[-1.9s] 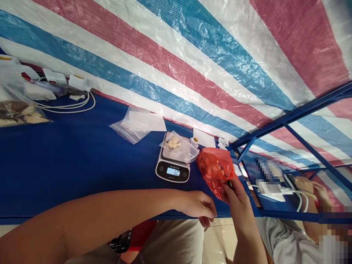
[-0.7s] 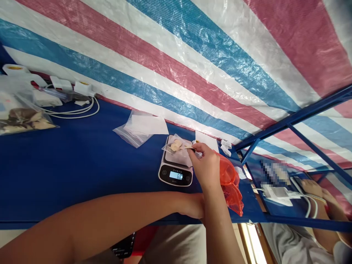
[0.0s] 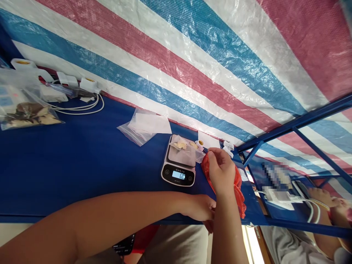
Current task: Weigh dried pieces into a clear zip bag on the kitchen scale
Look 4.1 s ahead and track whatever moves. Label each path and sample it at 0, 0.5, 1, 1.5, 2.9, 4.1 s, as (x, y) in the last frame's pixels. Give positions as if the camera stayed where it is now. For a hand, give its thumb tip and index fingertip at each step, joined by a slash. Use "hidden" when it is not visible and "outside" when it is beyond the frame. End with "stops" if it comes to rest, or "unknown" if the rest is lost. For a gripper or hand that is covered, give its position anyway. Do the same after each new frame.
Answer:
red plastic bag: (235, 185) (235, 185) (235, 185) (235, 185) (242, 182) (234, 176)
thin dried slice: (193, 145) (193, 145) (193, 144) (253, 216) hidden hidden
left hand: (216, 227)/(222, 229) (212, 225)/(222, 229) (213, 223)/(222, 227) (225, 216)/(237, 209) (208, 209)/(218, 189) (210, 211)/(215, 183)
right hand: (211, 151)/(209, 150) (208, 139)/(207, 139) (191, 145)/(194, 145) (257, 218)/(254, 212) (232, 180)/(227, 179) (274, 196)/(260, 197)

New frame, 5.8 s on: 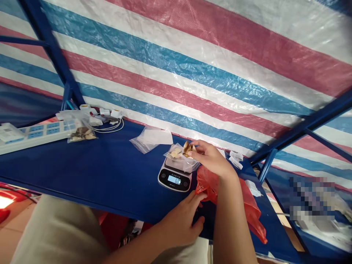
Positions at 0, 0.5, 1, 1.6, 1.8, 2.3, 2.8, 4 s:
brown-edged dried pieces: (188, 149) (185, 155) (186, 156) (186, 156) (186, 156) (187, 155) (187, 155) (187, 151)
left hand: (200, 220)/(210, 198) (200, 219)/(209, 200) (199, 220)/(210, 201) (198, 230)/(208, 200) (200, 224)/(206, 194) (201, 223)/(203, 224) stops
right hand: (189, 151)/(187, 147) (186, 153)/(185, 150) (199, 143)/(198, 147) (195, 146)/(197, 151) (188, 152)/(190, 151) (181, 157)/(185, 156) (180, 157)/(185, 155) (184, 154)/(187, 156)

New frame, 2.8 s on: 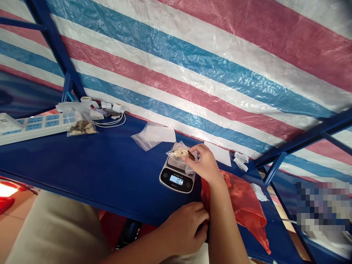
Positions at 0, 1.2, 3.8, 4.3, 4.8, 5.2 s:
brown-edged dried pieces: (191, 155) (192, 151) (187, 157) (187, 157) (187, 157) (190, 163)
left hand: (204, 228)/(205, 230) (204, 228)/(206, 230) (131, 226)/(124, 238) unknown

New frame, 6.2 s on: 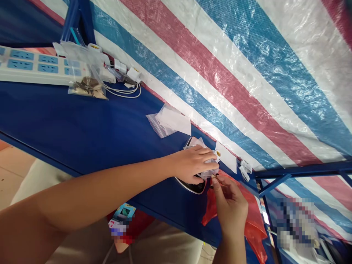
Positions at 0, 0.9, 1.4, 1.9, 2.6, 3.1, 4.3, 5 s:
clear zip bag with dried pieces: (205, 161) (203, 163) (201, 159) (204, 163) (205, 160) (229, 166) (223, 159) (204, 157)
brown-edged dried pieces: (213, 178) (216, 182) (212, 184) hidden hidden (214, 171) (206, 156) (198, 153)
left hand: (204, 180)/(217, 168) (210, 183)/(212, 171) (208, 174)/(208, 173) (207, 170)/(212, 175) (217, 151)/(216, 151) (214, 146)/(212, 145) (216, 143)/(207, 150) (183, 122)/(185, 119)
right hand: (215, 180)/(217, 178) (215, 191)/(215, 186) (214, 193)/(211, 187) (214, 186)/(209, 180) (213, 169)/(213, 162) (252, 147)/(251, 154) (249, 155)/(245, 163) (238, 186)/(230, 193)

